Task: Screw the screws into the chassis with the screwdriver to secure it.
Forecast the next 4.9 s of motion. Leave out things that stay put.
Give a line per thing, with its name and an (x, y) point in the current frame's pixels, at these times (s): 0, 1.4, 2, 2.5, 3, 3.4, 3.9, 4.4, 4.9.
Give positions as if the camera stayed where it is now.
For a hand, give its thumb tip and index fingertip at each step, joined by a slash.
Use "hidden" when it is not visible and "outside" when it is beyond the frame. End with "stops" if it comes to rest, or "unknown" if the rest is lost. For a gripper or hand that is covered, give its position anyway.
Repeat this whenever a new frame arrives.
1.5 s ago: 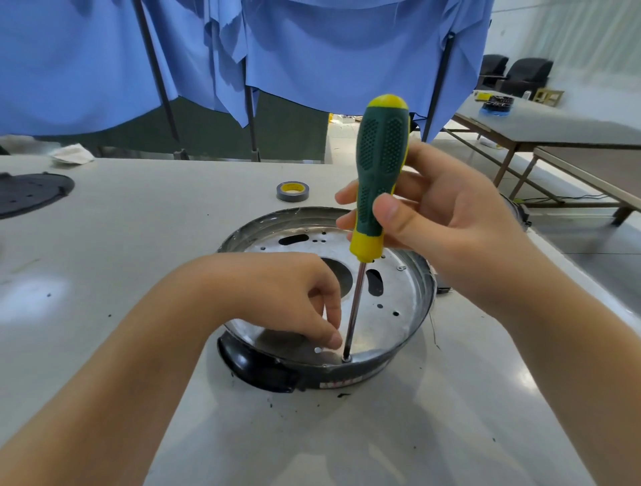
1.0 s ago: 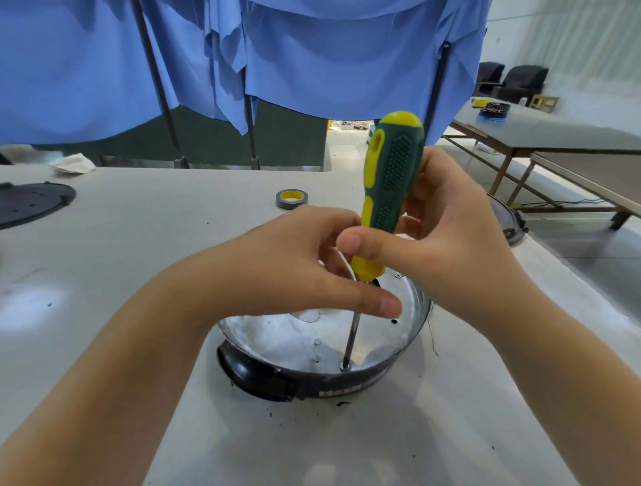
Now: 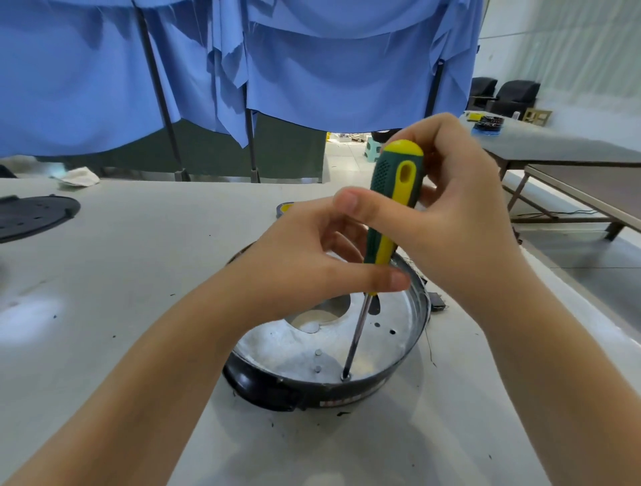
green and yellow screwdriver: (378, 263) (364, 264) (356, 261) (368, 262) (355, 261) (372, 263) (365, 263) (359, 262) (377, 263)
left hand: (409, 282)/(396, 230) (388, 291)/(393, 247) (352, 270)/(374, 220) (382, 294)/(376, 249) (364, 283)/(388, 251) (378, 289)/(385, 252) (399, 297)/(399, 264) (355, 272)/(388, 233) (390, 277)/(378, 226)
right hand: (331, 186)/(386, 153) (328, 225)/(362, 159) (369, 208)/(352, 136) (329, 216)/(384, 152) (349, 217)/(347, 136) (343, 208)/(384, 146) (338, 227)/(362, 156) (370, 190)/(348, 144) (348, 191)/(387, 145)

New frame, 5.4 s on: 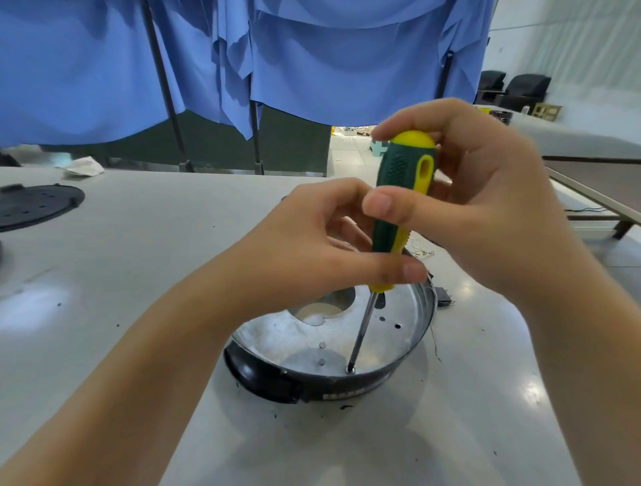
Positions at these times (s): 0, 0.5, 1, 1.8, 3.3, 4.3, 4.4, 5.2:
left hand: (426, 278)/(402, 223) (375, 248)/(393, 221) (385, 255)/(384, 221) (381, 301)/(383, 265) (341, 374)/(323, 341) stops
right hand: (355, 195)/(372, 134) (398, 189)/(370, 113) (378, 188)/(369, 123) (395, 176)/(370, 107) (367, 188)/(359, 135) (362, 156)/(374, 141) (365, 154)/(392, 156) (386, 160)/(383, 157)

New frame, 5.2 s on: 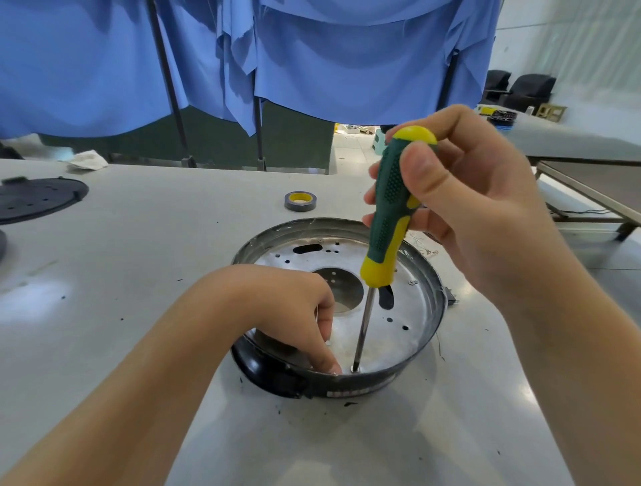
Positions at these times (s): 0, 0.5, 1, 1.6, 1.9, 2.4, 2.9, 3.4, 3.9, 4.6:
green and yellow screwdriver: hidden hidden hidden hidden (378, 256) (450, 197) (522, 255) (490, 320) (494, 316) (494, 316)
round black casing with metal plate: (337, 306) (340, 306) (339, 306) (339, 306) (339, 306) (340, 306) (339, 302) (335, 300) (327, 284) (326, 221)
left hand: (345, 370)/(328, 339) (346, 368)/(329, 340) (345, 370)/(328, 339) (345, 369)/(327, 338) (345, 371)/(326, 340) (381, 353)/(359, 334) (414, 381)/(408, 348) (393, 361)/(385, 354) (391, 320)/(373, 312) (334, 164)/(322, 171)
right hand: (398, 156)/(395, 153) (398, 152)/(356, 123) (367, 177)/(374, 137) (386, 173)/(372, 131) (365, 177)/(394, 140) (488, 88)/(494, 70) (471, 174)/(497, 168) (436, 266)/(460, 273) (415, 250)/(416, 244) (395, 219)/(399, 194)

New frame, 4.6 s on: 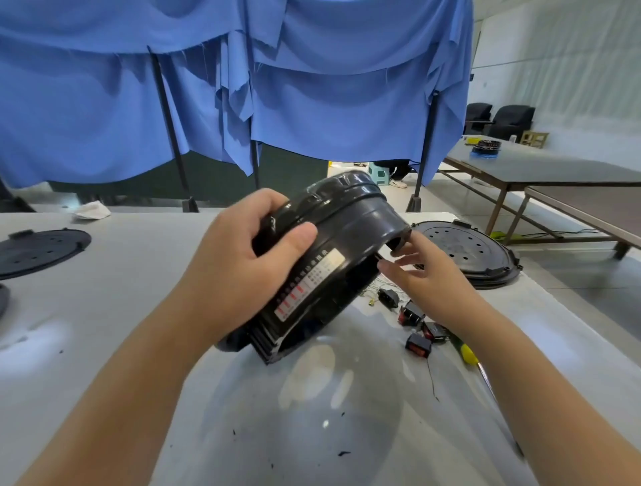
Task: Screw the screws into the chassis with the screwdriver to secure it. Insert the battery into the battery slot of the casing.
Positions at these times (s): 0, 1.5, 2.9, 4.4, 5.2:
round black casing with metal plate: (312, 267) (310, 291) (314, 340) (319, 334) (298, 327)
small black and red switch block: (419, 346) (419, 346) (419, 346) (420, 332) (392, 288)
left hand: (312, 223)/(303, 228) (248, 227)/(266, 247) (270, 299)/(256, 288) (304, 383)/(314, 356) (307, 357)/(290, 352)
right hand: (379, 260)/(383, 236) (390, 291)/(393, 297) (373, 274)/(383, 295) (419, 325)/(411, 326) (393, 281)/(384, 274)

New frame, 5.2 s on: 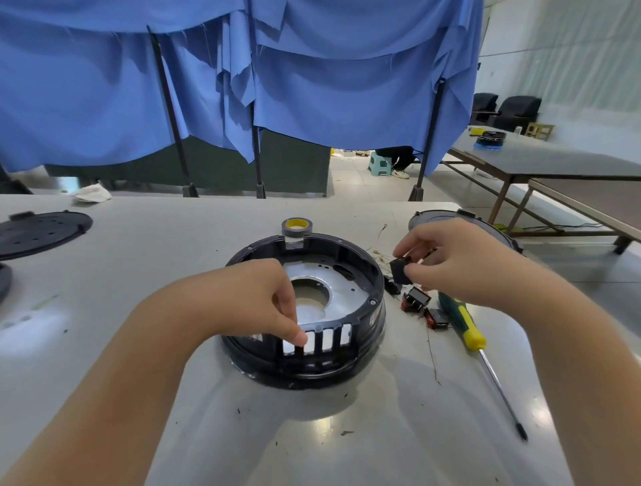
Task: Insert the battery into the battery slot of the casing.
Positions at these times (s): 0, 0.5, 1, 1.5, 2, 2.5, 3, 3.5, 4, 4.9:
round black casing with metal plate: (303, 310) (303, 293) stops
small black and red switch block: (401, 271) (339, 300) (318, 326) (315, 331) (316, 328) stops
left hand: (312, 339)/(295, 335) (306, 327)/(311, 313) (312, 335)/(314, 315) (317, 333)/(315, 313) (318, 331)/(315, 318) (321, 322)/(317, 326) (318, 312)/(323, 310) (315, 314)/(323, 310) (322, 313)/(310, 312) (314, 327)/(310, 308)
right hand: (399, 266)/(391, 259) (342, 298)/(339, 289) (317, 326)/(329, 323) (317, 323)/(321, 328) (318, 322)/(320, 324) (314, 323)/(307, 285) (318, 311)/(310, 304) (316, 312)/(310, 304) (316, 310)/(311, 301) (322, 315)/(312, 305)

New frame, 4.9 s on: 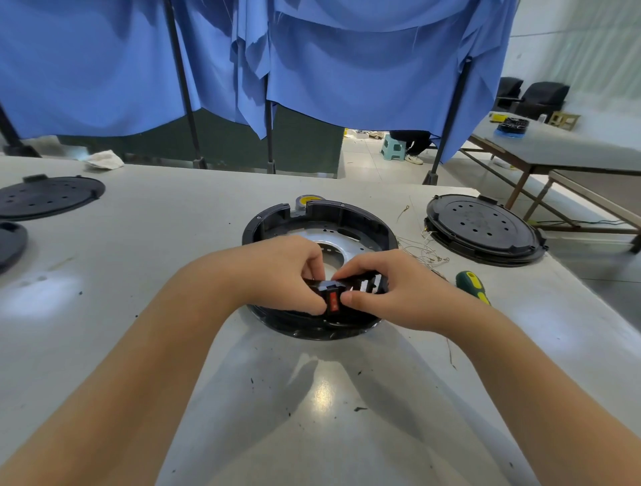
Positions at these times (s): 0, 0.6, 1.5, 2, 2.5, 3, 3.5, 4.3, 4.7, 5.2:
small black and red switch block: (333, 301) (333, 300) (330, 299) (320, 305) stops
small black and red switch block: (439, 279) (439, 279) (439, 279) (439, 279) (436, 281) (441, 272) (402, 242) (356, 271) (344, 269) (347, 287)
left hand: (331, 303)/(327, 285) (328, 305)/(330, 277) (333, 294)/(325, 282) (341, 294)/(337, 283) (339, 294)/(341, 285) (338, 296)/(341, 286) (335, 298)/(343, 284) (348, 276)/(359, 256) (341, 281)/(339, 258) (318, 272)/(343, 270)
right hand: (339, 292)/(328, 282) (336, 303)/(334, 287) (329, 292)/(329, 279) (402, 266)/(408, 269) (423, 294)/(421, 273) (428, 286)/(424, 256) (396, 254)/(384, 225) (348, 282)/(341, 272) (346, 281)/(333, 243) (336, 294)/(353, 282)

